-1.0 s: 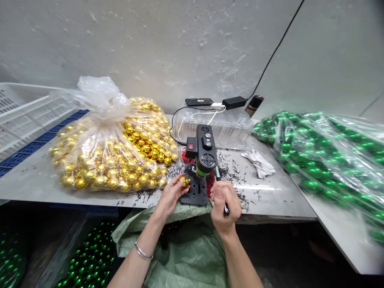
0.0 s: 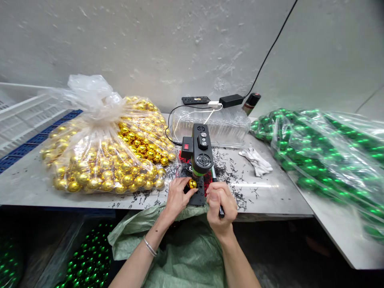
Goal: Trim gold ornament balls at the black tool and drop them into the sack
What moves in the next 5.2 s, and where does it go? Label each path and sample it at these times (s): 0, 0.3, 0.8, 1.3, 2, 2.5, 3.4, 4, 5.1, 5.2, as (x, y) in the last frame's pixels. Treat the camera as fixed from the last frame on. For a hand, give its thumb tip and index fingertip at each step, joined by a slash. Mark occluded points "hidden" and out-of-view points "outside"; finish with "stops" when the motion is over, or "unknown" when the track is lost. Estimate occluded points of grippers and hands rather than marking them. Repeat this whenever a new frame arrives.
gold ornament ball: (193, 184) (193, 184) (193, 183) (194, 208) hidden hidden hidden hidden hidden hidden
gold ornament ball: hidden hidden hidden hidden (174, 169) (190, 183) (193, 185) (182, 247) hidden hidden
left hand: (193, 187)/(192, 179) (195, 187)/(193, 179) (195, 187)/(193, 179) (181, 205)/(188, 184) (179, 169)/(177, 164) (191, 185)/(190, 177) (194, 187)/(192, 179) (173, 177)/(173, 173) (191, 186)/(190, 178) (192, 187)/(191, 179)
right hand: (212, 193)/(207, 204) (210, 198)/(204, 206) (205, 202)/(200, 207) (216, 185)/(211, 199) (214, 190)/(209, 203) (213, 191)/(208, 203) unknown

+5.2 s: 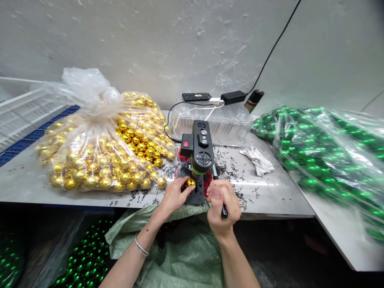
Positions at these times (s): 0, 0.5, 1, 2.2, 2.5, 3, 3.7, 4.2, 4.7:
gold ornament ball: hidden hidden hidden (170, 165) (185, 180) (192, 182) (192, 182) (187, 216) hidden
gold ornament ball: hidden hidden hidden hidden hidden hidden hidden (165, 160) (173, 157)
left hand: (192, 185)/(191, 178) (194, 184)/(192, 178) (194, 186)/(192, 178) (173, 167)/(173, 161) (190, 182)/(188, 176) (194, 186)/(193, 178) (194, 185)/(193, 177) (189, 209)/(188, 190) (176, 157)/(176, 157)
right hand: (215, 190)/(210, 204) (213, 193)/(208, 205) (206, 202)/(200, 206) (214, 191)/(208, 204) (217, 188)/(211, 202) (212, 195)/(207, 206) (206, 202)/(200, 206) (217, 186)/(209, 199) (215, 189)/(207, 201)

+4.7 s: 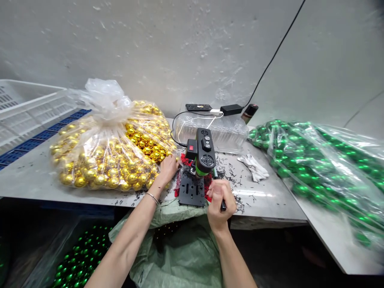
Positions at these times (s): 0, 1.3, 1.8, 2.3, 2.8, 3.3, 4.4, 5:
gold ornament ball: (178, 160) (191, 181) (194, 181) (195, 179) (195, 179) (194, 179) hidden hidden
left hand: (179, 162)/(178, 161) (192, 189)/(190, 181) (193, 190)/(192, 182) (196, 190)/(194, 182) (196, 190)/(195, 182) (195, 189)/(193, 181) (161, 162)/(164, 161) (166, 160)/(166, 152)
right hand: (217, 187)/(209, 197) (214, 191)/(209, 201) (213, 192)/(210, 201) (212, 197)/(206, 204) (209, 202)/(203, 206) (217, 190)/(215, 204) (215, 191)/(211, 203) (215, 191)/(211, 203)

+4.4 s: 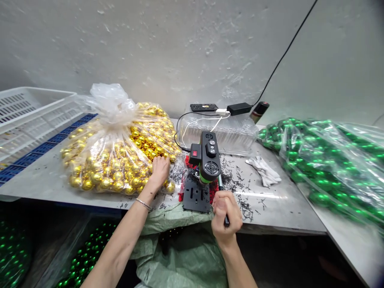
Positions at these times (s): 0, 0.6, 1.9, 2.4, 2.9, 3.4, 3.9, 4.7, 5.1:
gold ornament ball: hidden (169, 159) (195, 189) (199, 190) (199, 189) (198, 191) (181, 261) hidden hidden
gold ornament ball: hidden hidden hidden hidden hidden hidden hidden (183, 186) (195, 191)
left hand: (165, 164)/(168, 163) (170, 163)/(170, 155) (195, 192)/(195, 183) (199, 193)/(198, 184) (200, 193)/(198, 185) (200, 193)/(199, 184) (177, 179)/(181, 177) (185, 183)/(185, 176) (195, 191)/(194, 183)
right hand: (219, 200)/(215, 214) (219, 200)/(215, 214) (220, 201)/(213, 212) (219, 202)/(213, 214) (215, 209)/(208, 215) (222, 197)/(216, 210) stops

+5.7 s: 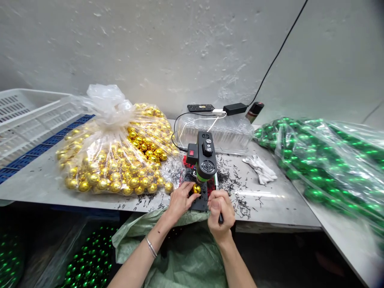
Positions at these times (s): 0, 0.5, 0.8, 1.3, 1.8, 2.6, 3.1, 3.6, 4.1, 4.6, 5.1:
gold ornament ball: (197, 188) (195, 190) (195, 190) (173, 261) hidden hidden hidden hidden hidden hidden hidden
gold ornament ball: hidden hidden hidden hidden (169, 154) (193, 188) (196, 188) (197, 188) (195, 203) hidden hidden
gold ornament ball: hidden hidden hidden hidden hidden (173, 170) (173, 170) (173, 170) (173, 170) (179, 177) (185, 186)
left hand: (197, 192)/(196, 184) (197, 193)/(196, 184) (197, 193)/(197, 183) (170, 171)/(174, 169) (171, 159)/(170, 155) (194, 191)/(194, 184) (197, 192)/(196, 184) (197, 192)/(195, 184) (198, 212)/(197, 195) (175, 169)/(179, 170) (187, 185)/(186, 178)
right hand: (214, 200)/(209, 210) (210, 207)/(205, 212) (221, 191)/(215, 204) (218, 194)/(213, 207) (217, 196)/(212, 207) (218, 191)/(214, 204) (215, 199)/(210, 210) (211, 206)/(205, 211) (221, 189)/(216, 204) (218, 195)/(213, 208) (218, 195)/(213, 208)

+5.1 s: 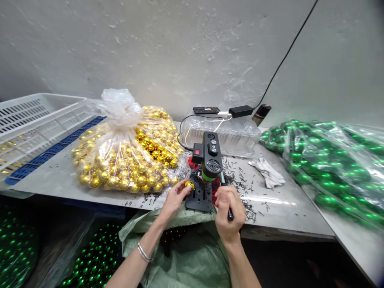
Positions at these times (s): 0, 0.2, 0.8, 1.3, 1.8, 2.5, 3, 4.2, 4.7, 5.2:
gold ornament ball: (189, 186) (195, 187) (201, 189) (201, 190) (197, 215) hidden hidden hidden hidden hidden
gold ornament ball: hidden hidden hidden hidden hidden (183, 173) (196, 186) (200, 190) (199, 212) hidden
left hand: (191, 186)/(190, 179) (196, 190)/(195, 183) (202, 192)/(201, 184) (203, 193)/(201, 185) (197, 212)/(196, 192) (186, 173)/(185, 170) (196, 188)/(194, 181) (202, 194)/(200, 186) (203, 218)/(202, 197) (170, 158)/(174, 159)
right hand: (222, 195)/(217, 207) (221, 195)/(216, 206) (218, 201)/(213, 211) (213, 207)/(207, 212) (224, 192)/(220, 206) (222, 197)/(217, 209) (220, 197)/(216, 209) (214, 207)/(208, 212) (226, 186)/(222, 201) (224, 192)/(218, 205)

